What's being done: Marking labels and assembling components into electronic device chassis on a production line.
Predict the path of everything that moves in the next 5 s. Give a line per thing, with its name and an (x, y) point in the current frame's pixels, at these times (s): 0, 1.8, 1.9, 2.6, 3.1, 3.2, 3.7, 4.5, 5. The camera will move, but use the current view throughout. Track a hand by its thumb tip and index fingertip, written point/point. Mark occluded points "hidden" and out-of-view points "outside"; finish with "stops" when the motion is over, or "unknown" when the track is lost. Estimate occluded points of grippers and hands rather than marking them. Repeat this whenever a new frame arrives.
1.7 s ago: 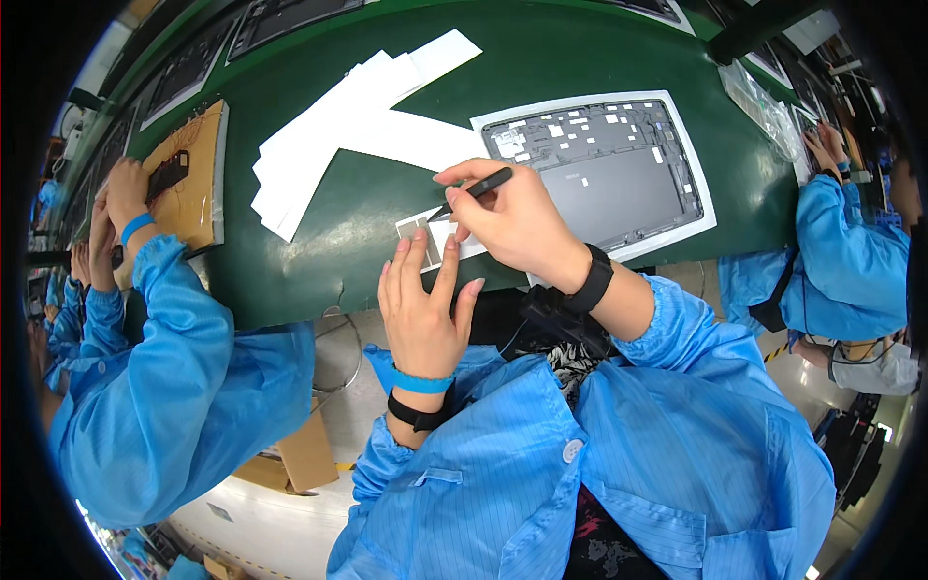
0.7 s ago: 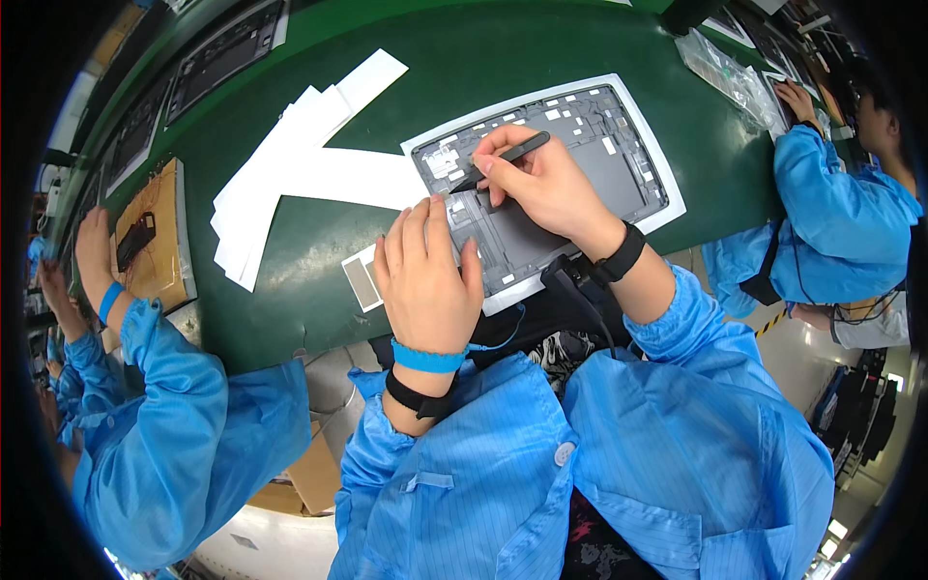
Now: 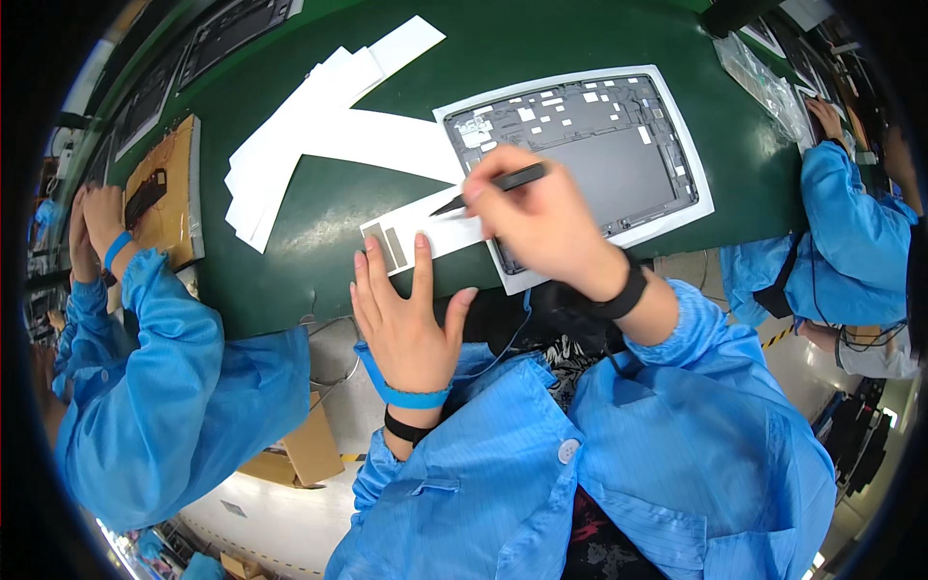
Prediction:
black tweezers: (493, 187) (563, 219) (561, 218) (438, 216) (694, 129) (724, 153) (709, 159) (724, 164) (672, 149)
gray tablet chassis on white sheet: (577, 167) (577, 167) (577, 167) (577, 167) (577, 167) (577, 167) (577, 167) (577, 167) (581, 135)
left hand: (460, 289)/(420, 239) (503, 269)/(478, 225) (505, 269)/(478, 223) (477, 292)/(416, 247) (477, 261)/(437, 218) (582, 255)/(570, 210) (660, 232)/(657, 179) (601, 198)/(560, 155) (467, 128)/(446, 144)
right hand: (473, 184)/(473, 190) (543, 215)/(534, 210) (542, 215)/(533, 209) (416, 224)/(422, 221) (681, 117)/(664, 105) (716, 144)/(701, 137) (700, 155)/(688, 151) (728, 142)/(719, 162) (676, 153)/(681, 152)

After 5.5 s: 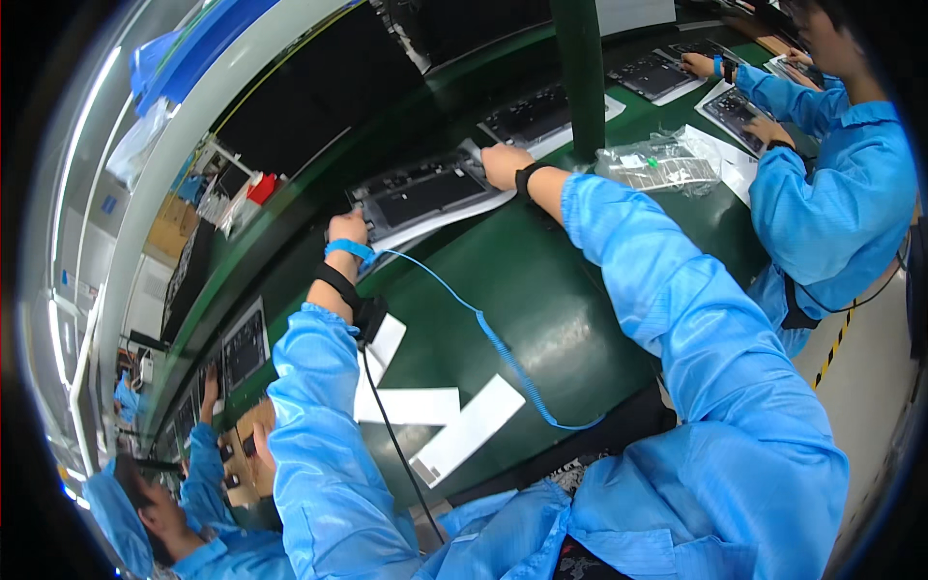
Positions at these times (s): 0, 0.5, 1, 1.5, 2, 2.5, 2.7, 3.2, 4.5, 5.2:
black tweezers: (562, 204) (532, 136) (510, 227) (528, 267) (585, 295) (638, 323) (593, 353) (455, 425) (467, 369) (466, 385)
gray tablet chassis on white sheet: (423, 194) (481, 170) (454, 188) (454, 188) (454, 188) (454, 188) (454, 188) hidden hidden hidden
gray tablet chassis on white sheet: (399, 226) (399, 226) (366, 238) (328, 263) (316, 355) (514, 375) stops
left hand: (360, 204)/(363, 217) (404, 194)/(397, 201) (322, 277)/(322, 280) (282, 276)/(290, 279) (253, 409)/(262, 399) (460, 410)/(443, 410) (460, 463)/(431, 445) (468, 472)/(440, 447) (470, 429)/(442, 407) (471, 468)/(433, 443)
right hand: (492, 172)/(494, 169) (540, 143)/(543, 137) (506, 235)/(515, 221) (490, 253)/(492, 272) (394, 225)/(373, 247) (611, 336)/(614, 328) (635, 309)/(643, 308) (433, 424)/(439, 434) (449, 371)/(451, 367) (447, 381)/(460, 388)

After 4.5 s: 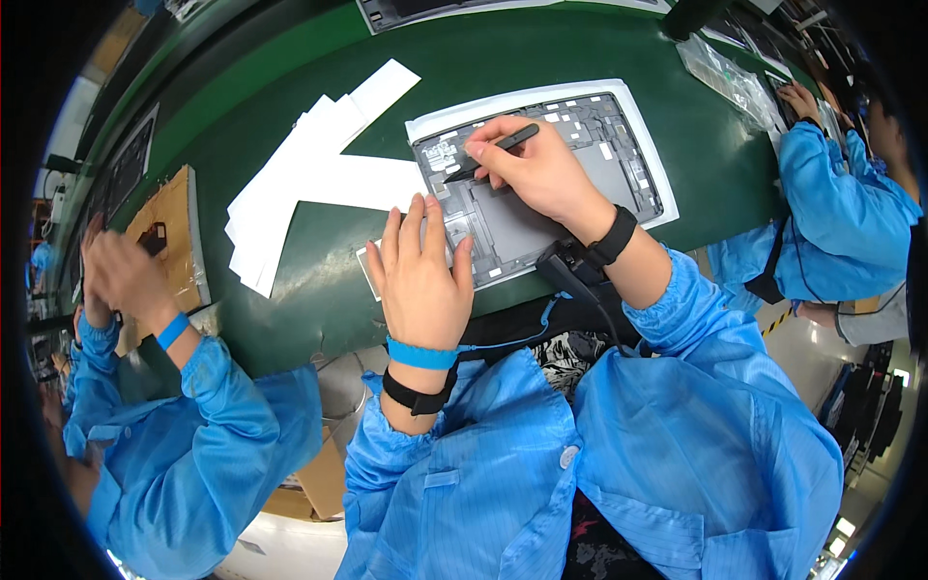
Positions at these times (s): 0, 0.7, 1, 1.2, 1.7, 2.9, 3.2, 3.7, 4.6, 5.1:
black tweezers: (493, 152) (510, 161) (421, 223) (414, 225) (513, 207) (450, 255) (438, 258) (680, 165) (674, 181) (671, 168)
left hand: (461, 241)/(432, 201) (453, 300)/(408, 251) (464, 308)/(412, 260) (463, 306)/(413, 262) (445, 297)/(402, 257) (471, 318)/(418, 273) (477, 316)/(424, 272) (592, 262)/(582, 218) (626, 245)/(622, 190) (632, 237)/(623, 188)
right hand: (470, 146)/(466, 146) (487, 145)/(492, 167) (403, 227)/(408, 227) (397, 232)/(398, 230) (501, 199)/(490, 196) (431, 257)/(437, 255) (420, 257)/(415, 248) (675, 155)/(672, 140) (665, 179)/(666, 173) (661, 171)/(662, 158)

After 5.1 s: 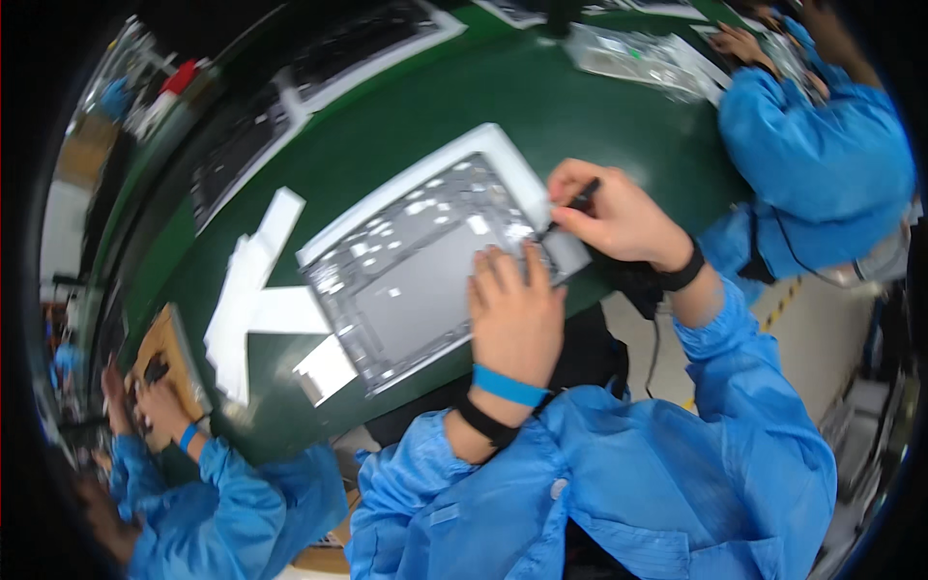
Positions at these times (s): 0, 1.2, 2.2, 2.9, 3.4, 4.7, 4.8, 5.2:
black tweezers: (571, 207) (582, 225) (597, 267) (576, 248) (573, 240) (593, 187) (606, 192) (598, 240)
gray tablet chassis on white sheet: (423, 268) (287, 188) hidden hidden hidden hidden hidden hidden
gray tablet chassis on white sheet: (362, 46) (362, 46) (362, 46) (362, 46) (325, 72) (443, 215) (464, 202) (436, 225)
left hand: (554, 290)/(528, 243) (170, 240)/(175, 232) (126, 224)/(123, 226) (252, 112)/(248, 108) (254, 105)/(251, 109) (400, 303)/(347, 278) (407, 360)/(366, 324) (420, 369)/(382, 333)
right hand: (558, 216)/(558, 199) (572, 245)/(564, 233) (593, 270)/(582, 248) (571, 269)/(561, 249) (566, 264)/(559, 246) (574, 203)/(587, 190) (578, 205)/(591, 191) (558, 232)/(547, 207)

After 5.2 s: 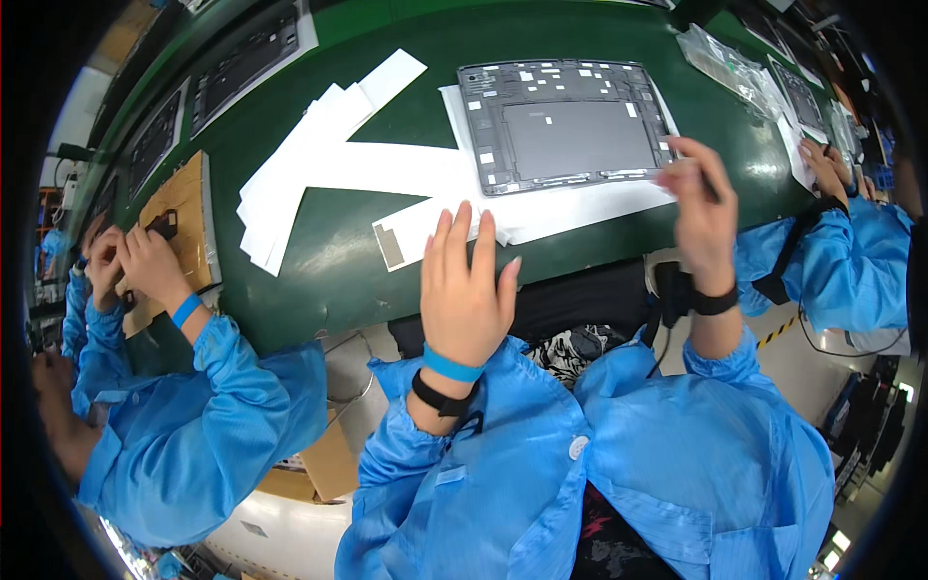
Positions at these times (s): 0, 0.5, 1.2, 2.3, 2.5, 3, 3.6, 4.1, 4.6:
black tweezers: (705, 181) (606, 159) (431, 209) (541, 166) (541, 168) (542, 164) (436, 227) (528, 93) (514, 100)
left hand: (502, 262)/(481, 212) (505, 248)/(475, 199) (488, 274)/(464, 242) (506, 236)/(485, 197) (506, 236)/(485, 196) (507, 227)/(483, 181) (464, 285)/(436, 253) (476, 216)/(448, 190) (486, 188)/(453, 144)
right hand: (676, 165)/(668, 144) (602, 198)/(588, 174) (412, 220)/(418, 219) (521, 165)/(513, 161) (521, 167)/(511, 162) (517, 169)/(513, 170) (420, 235)/(420, 231) (515, 86)/(507, 88) (500, 97)/(492, 102)

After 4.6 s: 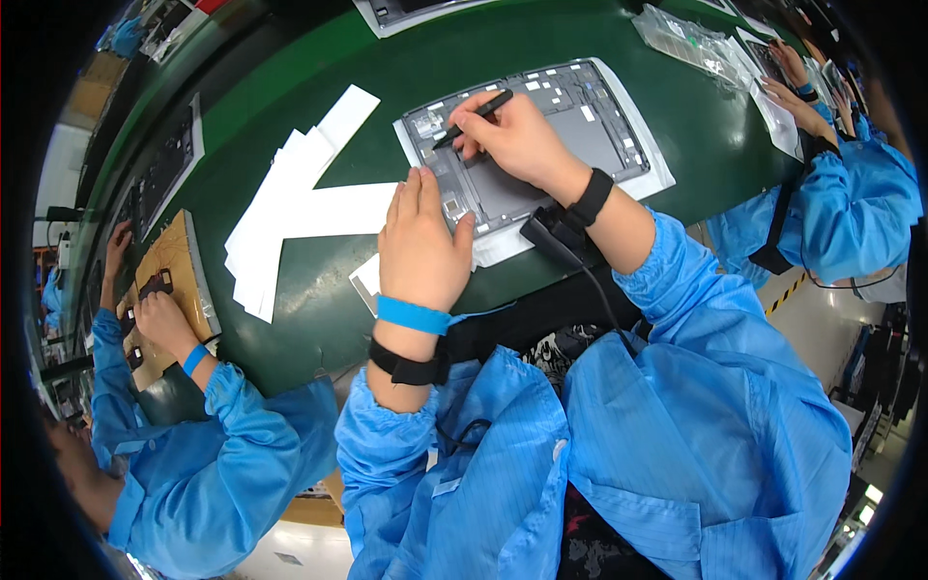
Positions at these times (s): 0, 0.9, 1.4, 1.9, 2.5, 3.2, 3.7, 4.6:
black tweezers: (473, 119) (446, 214) (390, 249) (676, 125) (657, 130) (652, 117) (638, 119) hidden
gray tablet chassis on white sheet: (525, 148) (525, 148) (525, 148) (525, 148) (525, 148) (525, 148) (536, 145) outside
left hand: (457, 212)/(419, 173) (431, 324)/(396, 283) (441, 318)/(397, 283) (514, 268)/(487, 221) (618, 201)/(610, 152) (630, 186)/(616, 138) (408, 184)/(392, 202) outside/(412, 3)
right hand: (457, 119)/(452, 125) (425, 222)/(425, 229) (375, 259)/(369, 255) (671, 114)/(653, 105) (648, 128)/(638, 129) (642, 118)/(635, 121) (627, 137)/(629, 126) outside

